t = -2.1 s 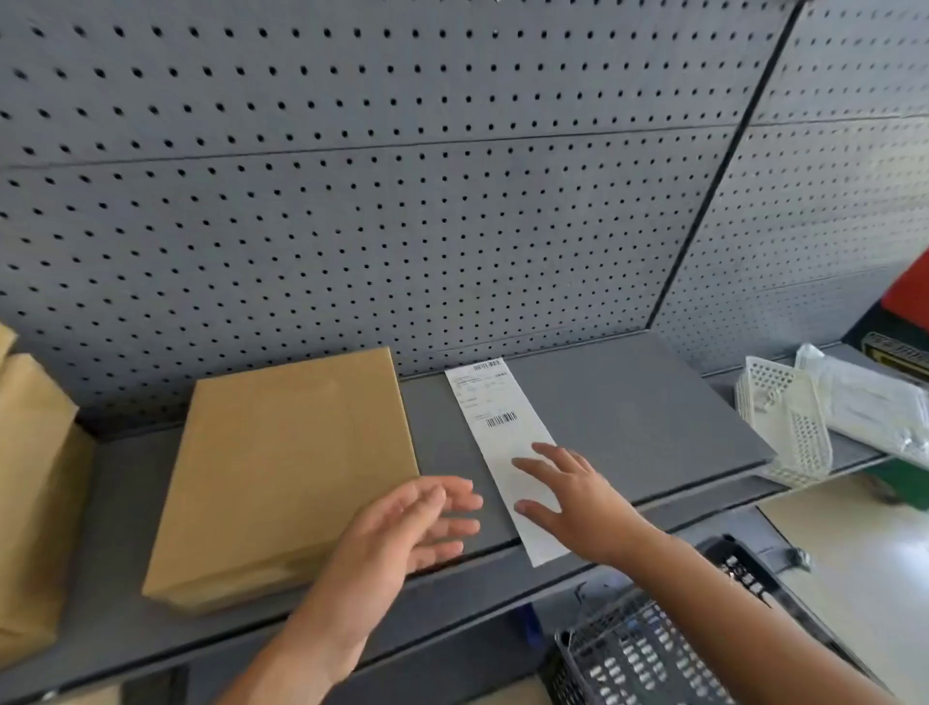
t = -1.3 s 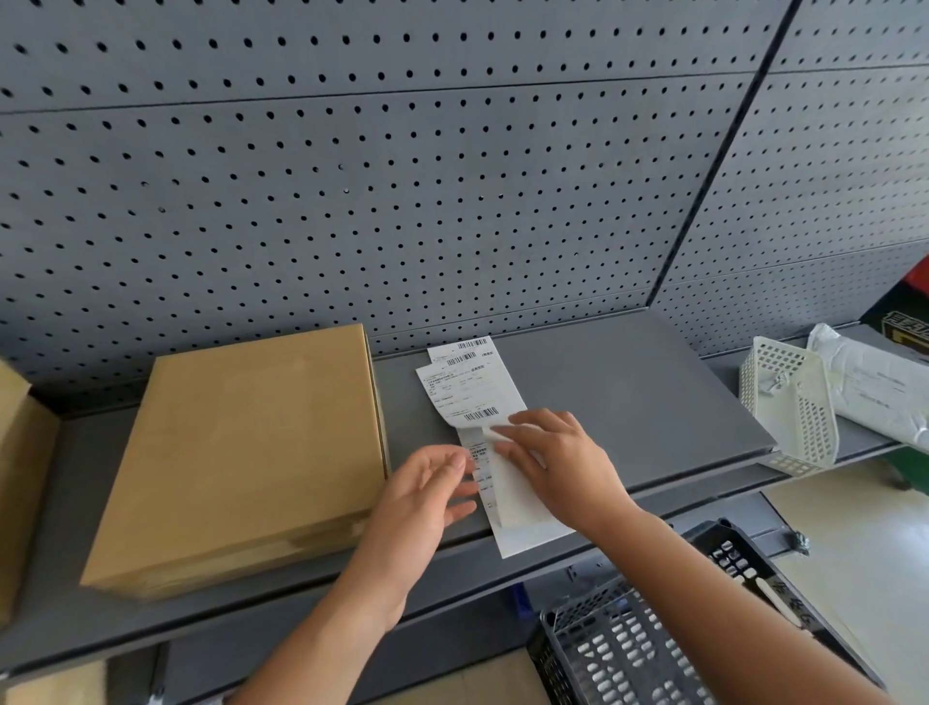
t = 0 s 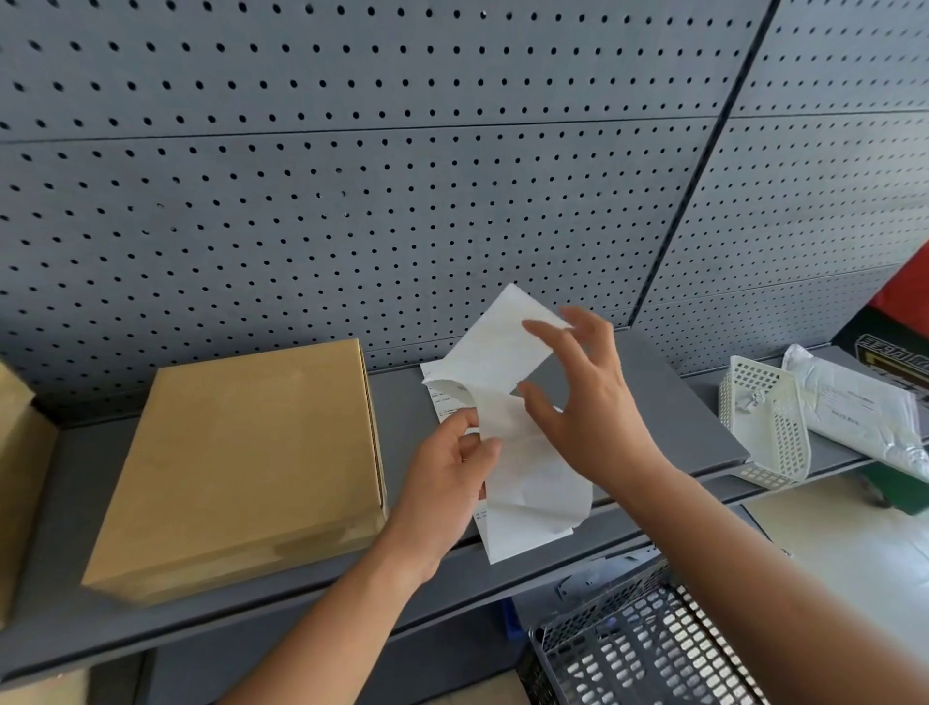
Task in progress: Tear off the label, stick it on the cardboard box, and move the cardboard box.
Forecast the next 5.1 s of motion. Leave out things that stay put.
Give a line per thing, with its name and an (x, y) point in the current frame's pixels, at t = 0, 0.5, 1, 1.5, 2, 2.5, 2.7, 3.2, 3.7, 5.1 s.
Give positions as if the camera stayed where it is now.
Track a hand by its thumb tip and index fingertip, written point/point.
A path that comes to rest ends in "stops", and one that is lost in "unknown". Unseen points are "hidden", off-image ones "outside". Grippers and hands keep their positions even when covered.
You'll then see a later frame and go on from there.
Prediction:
white barcode shipping label: (496, 342) (449, 360) (445, 335) (441, 307) (497, 308) (477, 373) (470, 372) (483, 401) (468, 416) (420, 370)
long white label backing strip: (525, 458) (520, 471) (513, 459) (496, 446) (516, 443) (516, 492) (506, 502) (506, 513) (499, 517) (493, 469)
left hand: (497, 437)/(515, 419) (483, 456)/(503, 424) (433, 385)/(468, 387) (441, 369)/(441, 355) (434, 367)/(428, 352) (442, 381)/(459, 363) (446, 397)/(451, 366) (435, 353)/(474, 360) (445, 351)/(468, 360) (425, 353)/(444, 366)
right hand: (523, 385)/(534, 322) (482, 404)/(471, 411) (493, 386)/(487, 359) (520, 356)/(528, 303) (513, 325)/(509, 314) (519, 324)/(510, 330) (543, 325)/(519, 316) (512, 340)/(498, 317) (480, 366)/(474, 346) (534, 343)/(527, 338)

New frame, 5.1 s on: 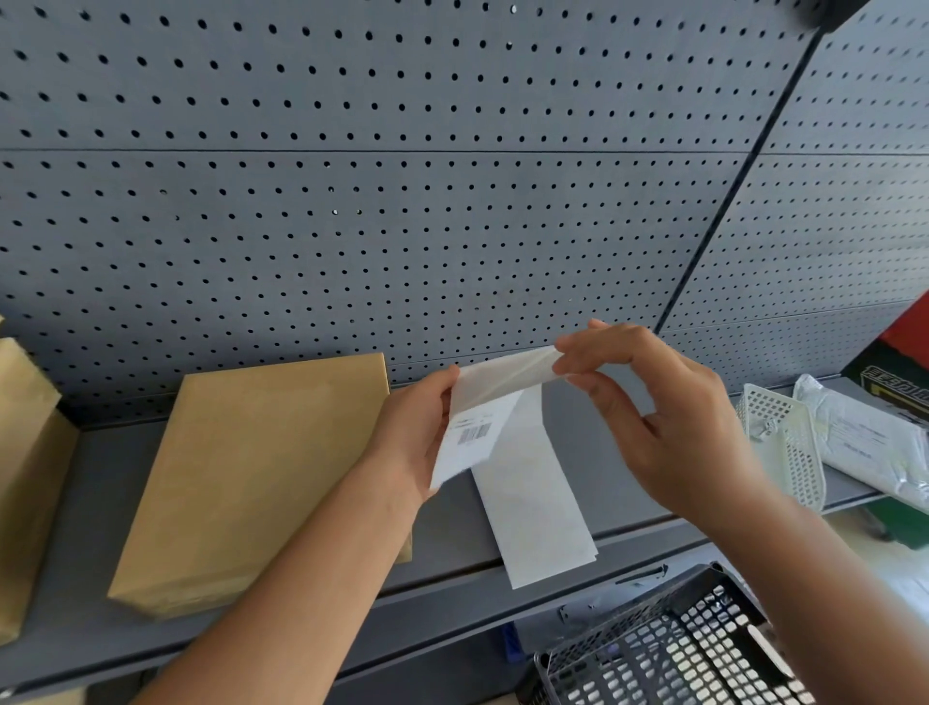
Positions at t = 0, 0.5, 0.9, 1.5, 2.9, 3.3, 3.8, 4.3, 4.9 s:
white barcode shipping label: (486, 400) (629, 356) (561, 378) (472, 406) (307, 441) (308, 442) (308, 447) (306, 447) (298, 447)
long white label backing strip: (528, 494) (515, 474) (521, 476) (502, 455) stops
left hand: (461, 373)/(481, 388) (454, 377)/(465, 378) (459, 386)/(466, 395) (384, 398)/(416, 390) (250, 418)/(235, 442) (249, 421)/(230, 449) (247, 412)/(235, 408) (271, 427)/(269, 380) (266, 450)/(274, 401)
right hand: (584, 373)/(577, 368) (748, 340)/(753, 327) unknown

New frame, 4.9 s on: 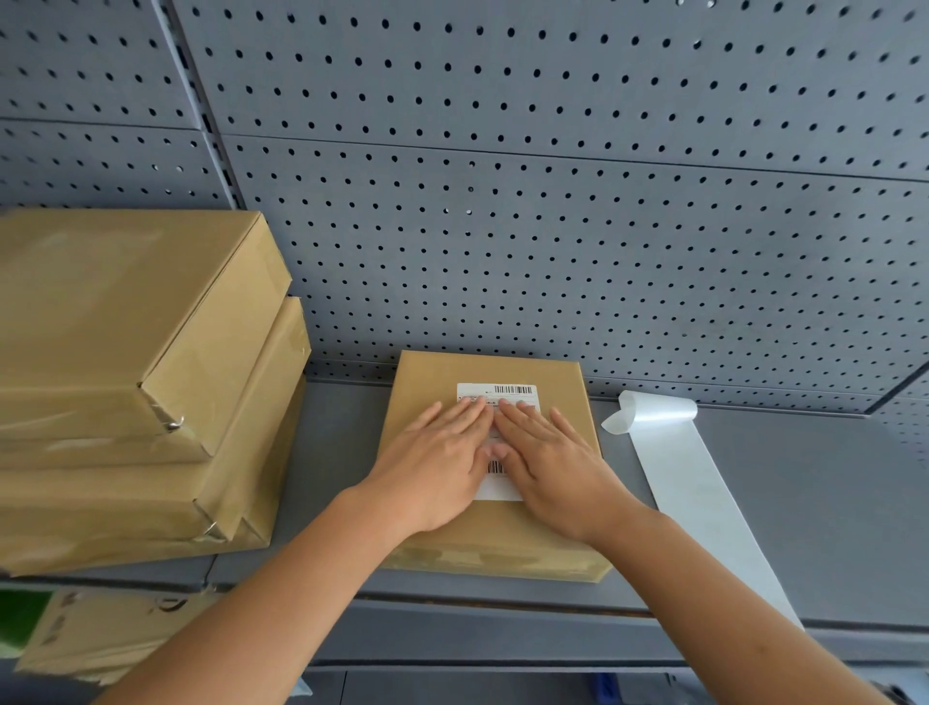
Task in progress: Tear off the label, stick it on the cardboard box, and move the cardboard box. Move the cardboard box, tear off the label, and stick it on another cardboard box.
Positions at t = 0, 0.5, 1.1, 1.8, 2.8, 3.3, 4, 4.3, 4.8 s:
brown cardboard box: (492, 462) (492, 462) (492, 462) (499, 471) outside (912, 495) (900, 487) stops
brown cardboard box: (125, 326) (125, 326) (125, 326) (125, 326) (125, 326) (125, 326) (125, 326) (125, 326) (94, 328)
left hand: (489, 440)/(491, 393) (475, 446)/(473, 399) (481, 514)/(475, 445) (422, 501)/(422, 477) (891, 501)/(828, 478) (887, 514)/(796, 474) (312, 244)/(306, 208) outside outside
right hand: (503, 448)/(494, 408) (527, 452)/(524, 412) (518, 528)/(512, 458) (610, 531)/(594, 500) outside outside (650, 314)/(633, 292) (332, 252)/(334, 234) (104, 313)/(139, 288)

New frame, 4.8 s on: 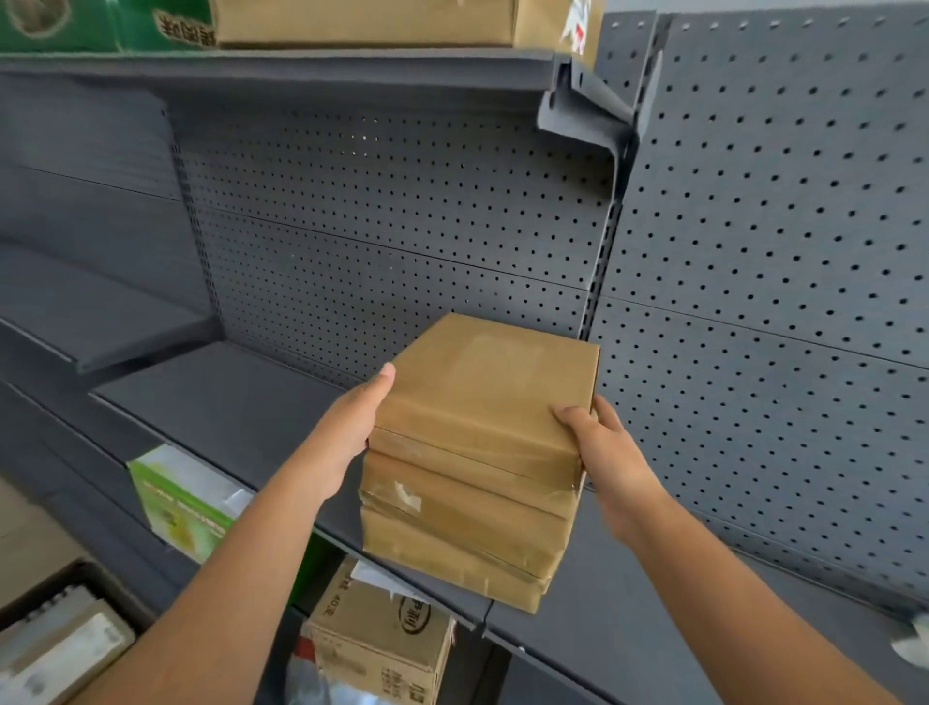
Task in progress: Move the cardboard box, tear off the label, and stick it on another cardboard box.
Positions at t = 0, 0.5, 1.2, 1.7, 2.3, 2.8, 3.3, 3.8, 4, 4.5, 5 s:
brown cardboard box: (486, 400) (597, 426) (784, 642) (766, 642) (811, 655) stops
long white label backing strip: (915, 642) (915, 642) (915, 642) (915, 642) outside outside outside outside outside outside outside
left hand: (395, 354)/(388, 374) (503, 408)/(487, 414) (700, 614)/(678, 580) (692, 614)/(650, 568) (843, 638)/(842, 607) outside outside outside outside outside outside
right hand: (560, 404)/(565, 390) (716, 456)/(711, 415) outside/(926, 666) outside outside outside outside outside outside outside outside

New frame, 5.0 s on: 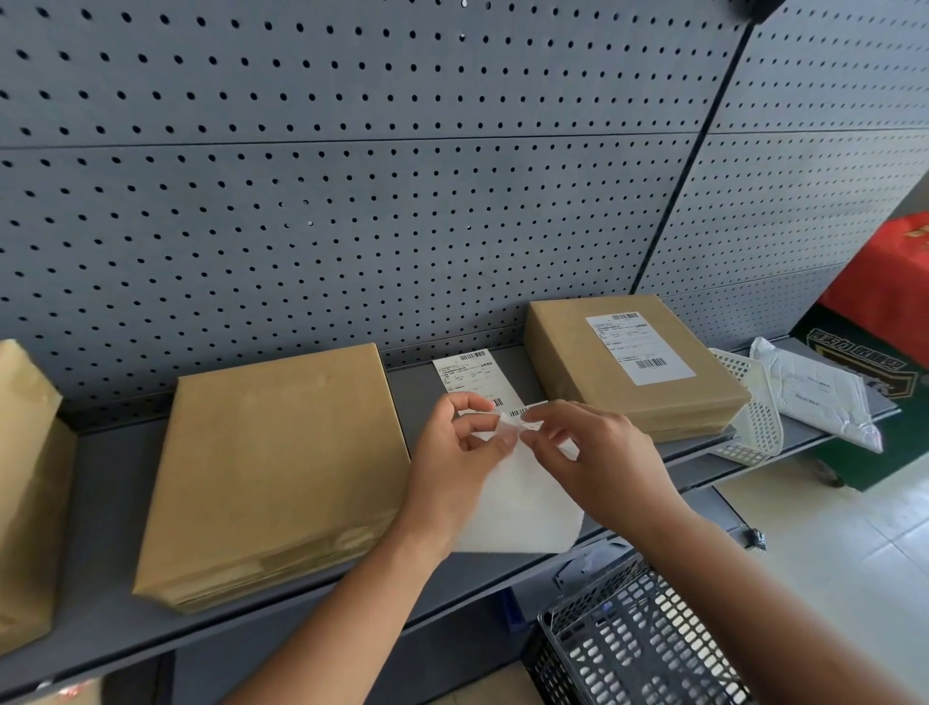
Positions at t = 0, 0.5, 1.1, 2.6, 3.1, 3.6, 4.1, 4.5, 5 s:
white barcode shipping label: (515, 417) (512, 420) (550, 390) (573, 318) (436, 386) (304, 400) (258, 432) (273, 438) (273, 445)
long white label backing strip: (520, 501) (524, 488) (536, 491) (558, 479) (518, 459) stops
left hand: (517, 429)/(494, 409) (512, 437)/(494, 407) (505, 464)/(520, 419) (506, 418)/(509, 427) (420, 374)/(444, 378) (280, 392)/(305, 393) (236, 421)/(226, 450) (251, 427)/(234, 453) (250, 425)/(235, 413)
right hand: (524, 431)/(522, 422) (526, 412)/(524, 415) (573, 346)/(568, 350) (605, 307)/(592, 306) (450, 446)/(443, 415) (358, 372)/(352, 390) (308, 404)/(312, 408) (316, 412)/(330, 394) (318, 413)/(330, 391)

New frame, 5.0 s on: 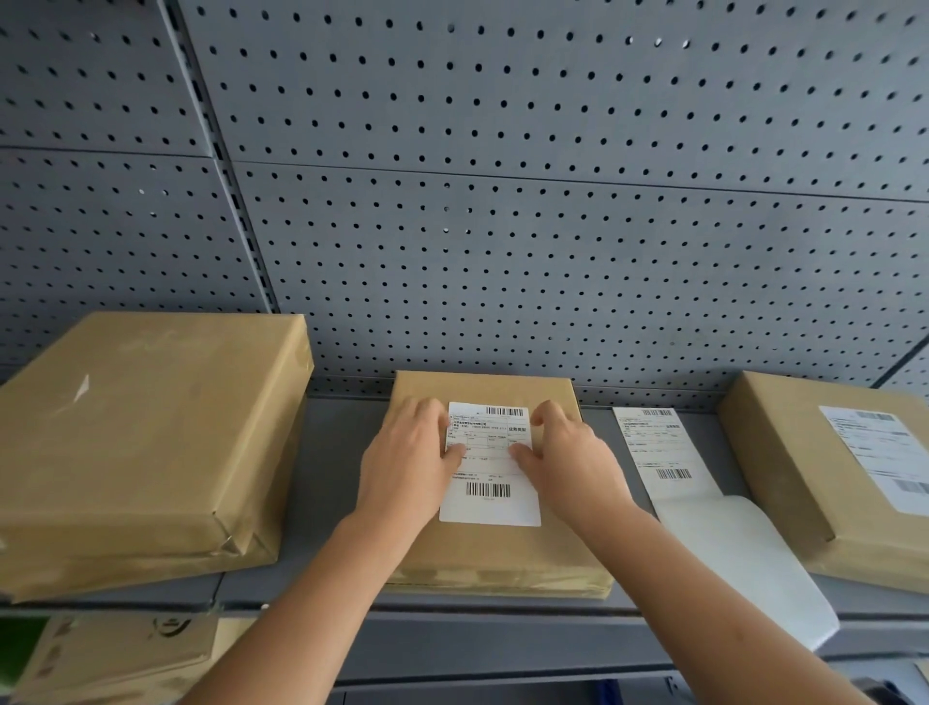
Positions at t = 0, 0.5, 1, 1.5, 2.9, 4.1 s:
brown cardboard box: (489, 481) (489, 481) (489, 481) (489, 481) (479, 493) outside
left hand: (463, 435)/(450, 420) (476, 441)/(478, 397) (470, 441)/(464, 397) (471, 501)/(475, 438) (416, 539)/(374, 488) outside/(829, 422)
right hand: (522, 440)/(532, 421) (491, 446)/(490, 406) (506, 449)/(513, 409) (494, 504)/(491, 453) (568, 539)/(593, 491) outside

